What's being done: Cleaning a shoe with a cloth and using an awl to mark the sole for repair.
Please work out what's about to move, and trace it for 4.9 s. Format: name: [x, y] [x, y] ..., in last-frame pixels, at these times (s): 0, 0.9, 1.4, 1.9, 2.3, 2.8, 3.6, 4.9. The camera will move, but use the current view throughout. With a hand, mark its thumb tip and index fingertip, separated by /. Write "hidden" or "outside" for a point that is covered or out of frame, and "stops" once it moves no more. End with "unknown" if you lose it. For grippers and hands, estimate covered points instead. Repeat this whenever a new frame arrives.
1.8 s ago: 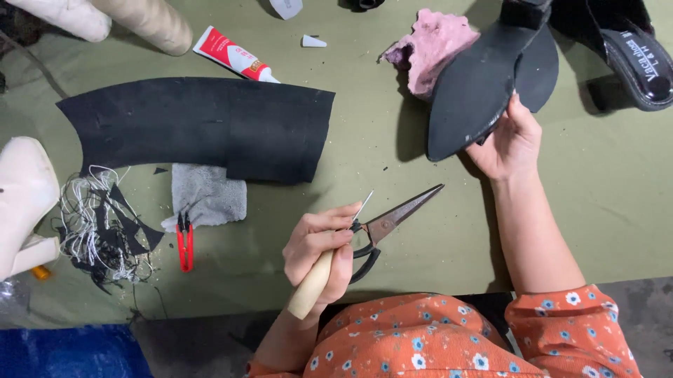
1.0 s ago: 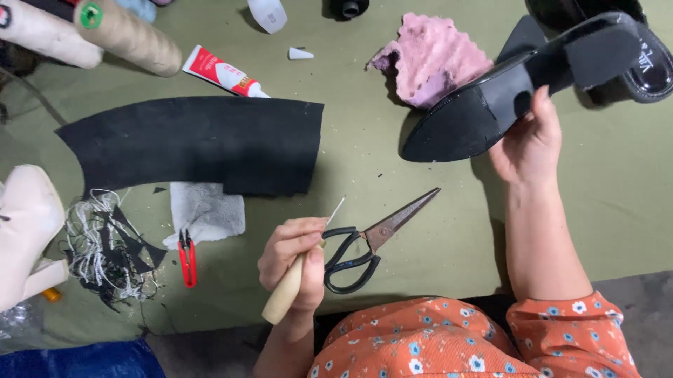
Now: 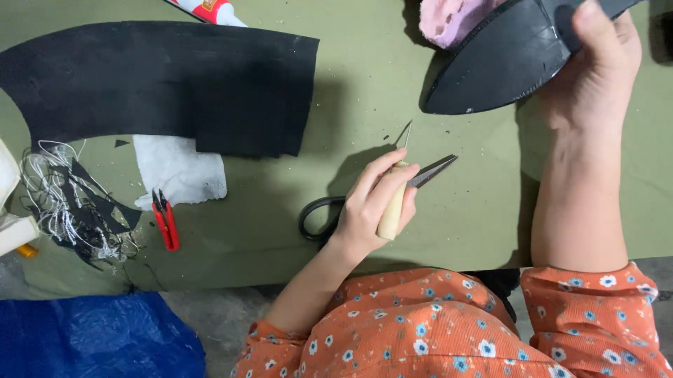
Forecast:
black block-heeled shoe: [557, 26] [538, 53] [536, 55] [533, 60] [531, 62] [530, 61] [528, 56] [532, 55]
wooden-handled awl: [395, 192] [440, 191] [454, 185] [471, 192] [463, 200] [460, 205] [441, 186] [447, 177]
left hand: [409, 185]/[414, 171] [462, 172]/[473, 164] [476, 168]/[488, 160] [486, 178]/[495, 164] [480, 185]/[487, 176] [474, 194]/[480, 182] [460, 167]/[474, 163] [465, 158]/[479, 152]
right hand: [577, 8]/outside [536, 60]/[528, 26] [531, 63]/[543, 27] [527, 68]/[543, 34] [524, 70]/[543, 39] [526, 68]/[543, 39] [524, 63]/[540, 25] [525, 62]/[542, 19]

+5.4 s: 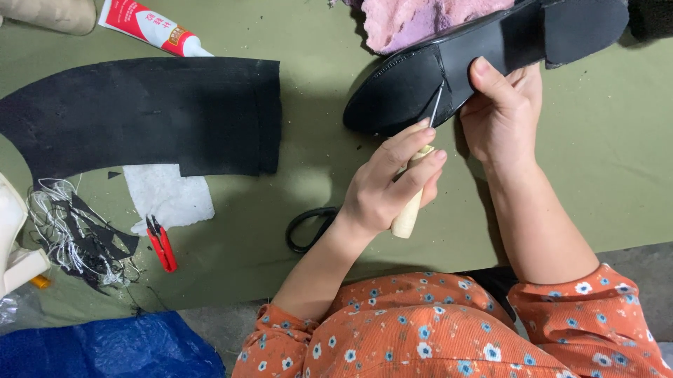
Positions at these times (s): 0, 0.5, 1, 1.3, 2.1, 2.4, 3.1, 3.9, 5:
wooden-handled awl: [415, 181] [421, 182] [418, 194] [415, 200] [410, 212] [389, 194] [407, 172] [397, 202] [391, 217]
left hand: [436, 158]/[441, 154] [438, 163]/[444, 155] [433, 178]/[438, 170] [431, 181]/[436, 175] [423, 196]/[429, 190] [407, 175]/[414, 171] [426, 151]/[432, 145] [412, 182]/[416, 179] [405, 197]/[410, 196]
right hand: [472, 62]/[490, 16] [473, 61]/[488, 18] [474, 63]/[489, 24] [472, 66]/[485, 26] [473, 66]/[489, 30] [471, 63]/[482, 21] [472, 62]/[490, 16] [473, 64]/[485, 22] [472, 64]/[487, 28]

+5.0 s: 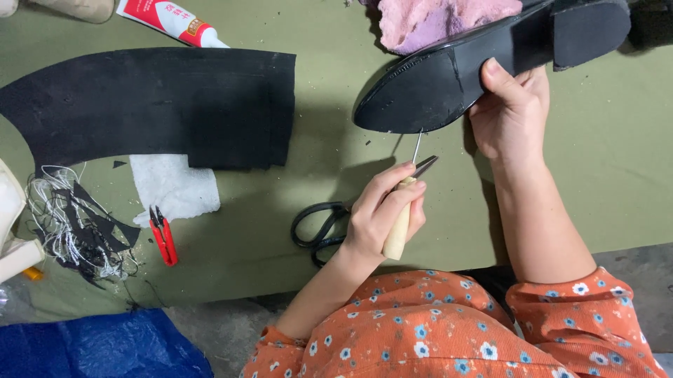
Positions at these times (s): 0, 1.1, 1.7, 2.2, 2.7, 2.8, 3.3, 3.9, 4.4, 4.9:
wooden-handled awl: [403, 208] [412, 156] [416, 152] [417, 151] [415, 149] [416, 154] [408, 159] [416, 150] [416, 150] [411, 166]
left hand: [417, 189]/[422, 188] [429, 138]/[438, 128] [436, 137]/[442, 124] [436, 134]/[444, 120] [435, 127]/[440, 119] [437, 131]/[442, 123] [426, 137]/[431, 130] [436, 133]/[442, 120] [435, 131]/[441, 120] [428, 149]/[432, 142]
right hand: [484, 62]/[498, 30] [484, 60]/[494, 26] [484, 59]/[491, 30] [483, 58]/[495, 24] [484, 59]/[498, 22] [482, 59]/[489, 23] [481, 58]/[492, 20] [484, 57]/[493, 23] [483, 58]/[480, 28] [482, 60]/[497, 18]

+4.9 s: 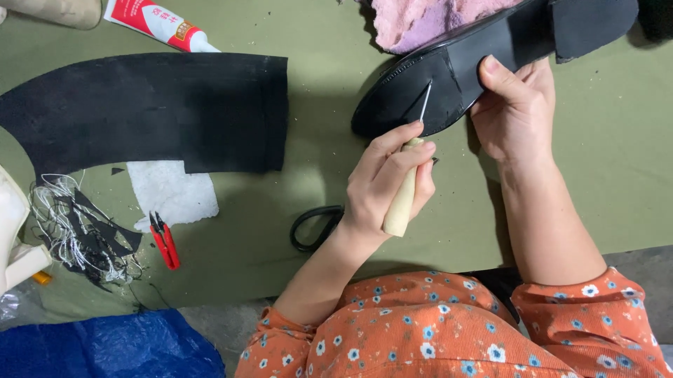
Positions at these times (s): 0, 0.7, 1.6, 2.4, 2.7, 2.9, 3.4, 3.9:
wooden-handled awl: [407, 175] [391, 208] [389, 218] [398, 177] [400, 170] [400, 169] [395, 181] [388, 196]
left hand: [424, 157]/[428, 150] [404, 189]/[410, 187] [402, 202]/[407, 196] [419, 154]/[424, 150] [420, 150]/[425, 142] [418, 147]/[423, 139] [411, 164]/[415, 155] [404, 176]/[407, 173]
right hand: [482, 59]/[498, 12] [480, 60]/[492, 25] [479, 62]/[493, 23] [481, 65]/[483, 25] [482, 64]/[489, 24] [481, 62]/[486, 25] [482, 64]/[496, 21] [480, 61]/[494, 21]

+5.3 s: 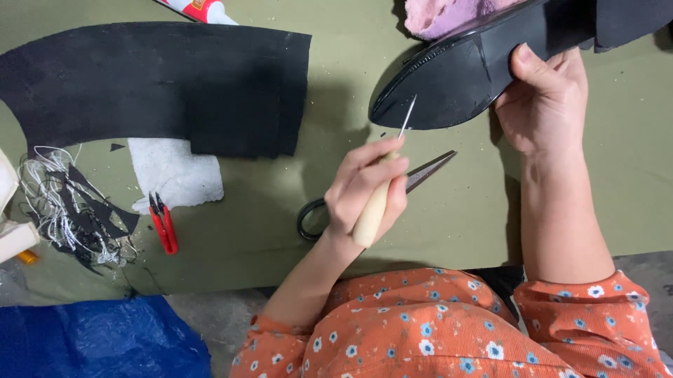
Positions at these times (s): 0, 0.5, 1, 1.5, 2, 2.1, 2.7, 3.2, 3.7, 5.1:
wooden-handled awl: [381, 188] [408, 156] [409, 156] [406, 166] [394, 181] [391, 188] [383, 206] [371, 197] [387, 168] [377, 193]
left hand: [396, 168]/[403, 163] [425, 138]/[433, 128] [428, 138]/[437, 128] [424, 143]/[428, 141] [411, 163]/[415, 158] [406, 167]/[413, 166] [397, 188]/[402, 186] [385, 175]/[393, 174] [403, 147]/[410, 140] [391, 175]/[396, 171]

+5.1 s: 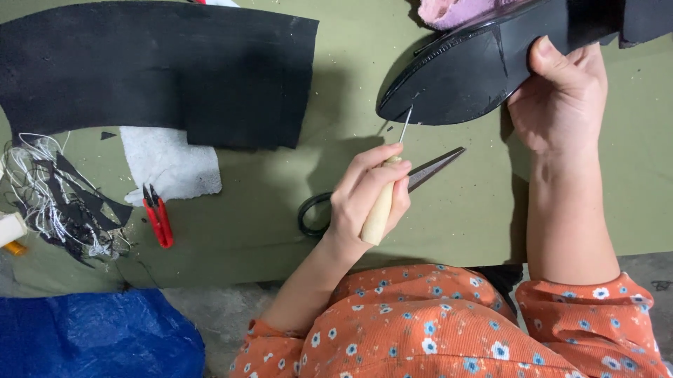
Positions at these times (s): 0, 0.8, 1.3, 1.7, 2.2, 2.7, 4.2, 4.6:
wooden-handled awl: [385, 191] [378, 199] [385, 184] [378, 194] [370, 199] [382, 171] [365, 196] [362, 201]
left hand: [400, 172]/[406, 169] [393, 178]/[401, 174] [403, 167]/[407, 159] [392, 176]/[398, 174] [386, 180]/[392, 175] [399, 153]/[403, 141] [377, 177]/[382, 175] [374, 182]/[379, 178]

